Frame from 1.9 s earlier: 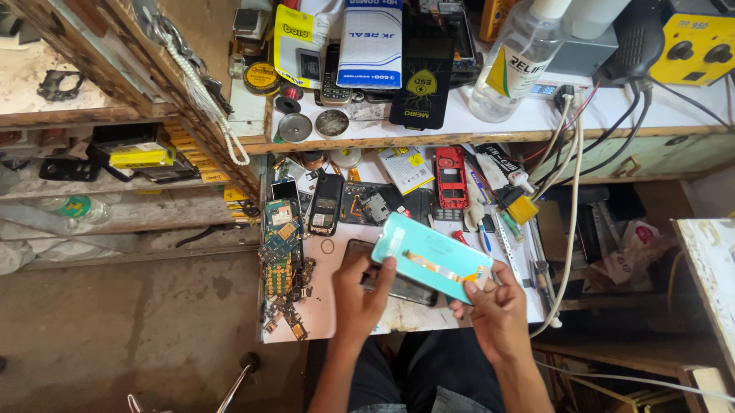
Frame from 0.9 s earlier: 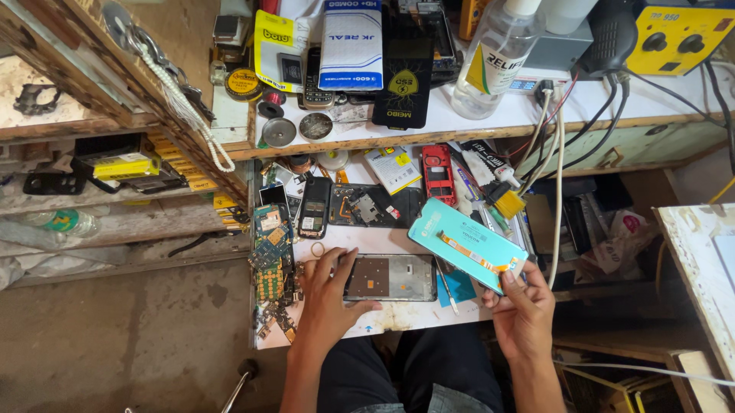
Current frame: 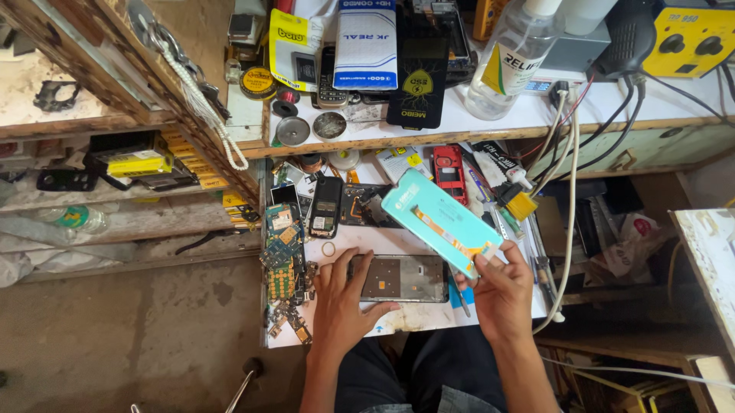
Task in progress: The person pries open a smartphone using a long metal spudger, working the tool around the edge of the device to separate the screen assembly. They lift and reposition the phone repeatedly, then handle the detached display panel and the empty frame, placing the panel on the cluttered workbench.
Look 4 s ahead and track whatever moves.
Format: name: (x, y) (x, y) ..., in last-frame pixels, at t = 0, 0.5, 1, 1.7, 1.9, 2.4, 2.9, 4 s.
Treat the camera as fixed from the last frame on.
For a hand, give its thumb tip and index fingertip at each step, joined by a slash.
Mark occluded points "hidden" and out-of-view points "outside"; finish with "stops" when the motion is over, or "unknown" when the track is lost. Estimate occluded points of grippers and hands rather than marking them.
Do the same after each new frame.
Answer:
teal phone display panel: (442, 223) (423, 217) (404, 77) (391, 49) stops
gray smartphone frame: (399, 278) (400, 278) (403, 277) (404, 278) (403, 279) (404, 279) (402, 280) (395, 294)
left hand: (399, 308)/(368, 253) (401, 307)/(370, 253) (401, 305)/(371, 252) (403, 306)/(370, 252) (402, 307)/(368, 252) (403, 308)/(368, 253) (399, 313)/(367, 261) (390, 284)/(407, 268)
right hand: (484, 260)/(489, 244) (474, 239)/(475, 224) (423, 90)/(438, 96) (444, 110)/(446, 103) (465, 187)/(467, 186) (458, 304)/(453, 289) (451, 300)/(456, 281) (429, 263)/(430, 246)

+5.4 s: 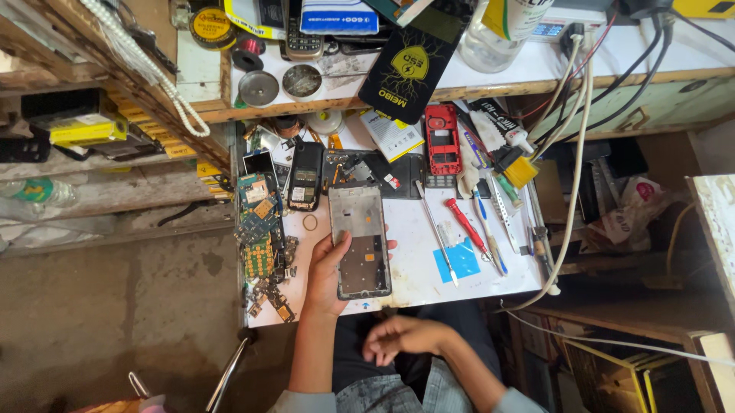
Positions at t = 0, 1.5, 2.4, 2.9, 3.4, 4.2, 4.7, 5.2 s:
right hand: (368, 354)/(359, 355) (395, 310)/(392, 298) (397, 310)/(393, 299) (390, 317)/(378, 300) (388, 318)/(376, 301) (408, 293)/(404, 288) (413, 289)/(409, 287) (465, 270)/(454, 265)

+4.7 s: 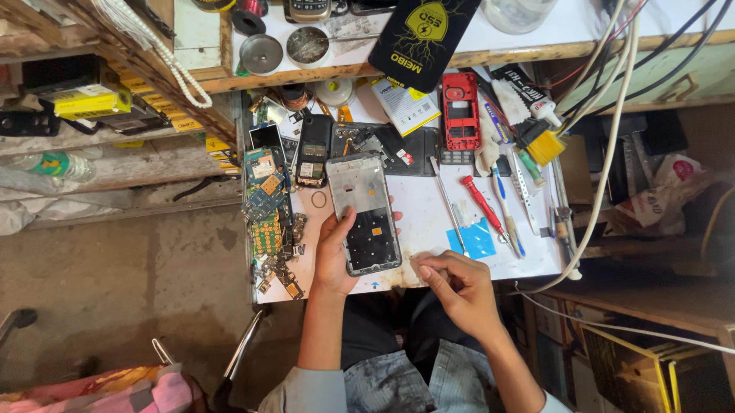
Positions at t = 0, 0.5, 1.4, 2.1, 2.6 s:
gray smartphone frame: (364, 215) (364, 216) (370, 216) (376, 218) (380, 217)
perforated metal tweezers: (523, 189) (523, 189) (521, 177) (504, 184) (486, 184)
left hand: (349, 209)/(378, 198) (352, 209)/(376, 196) (362, 209)/(385, 200) (360, 212)/(386, 191) (352, 207)/(401, 202)
right hand: (424, 269)/(420, 266) (480, 251)/(468, 245) (519, 194)/(537, 189) (512, 207)/(516, 176) (471, 185)/(465, 165)

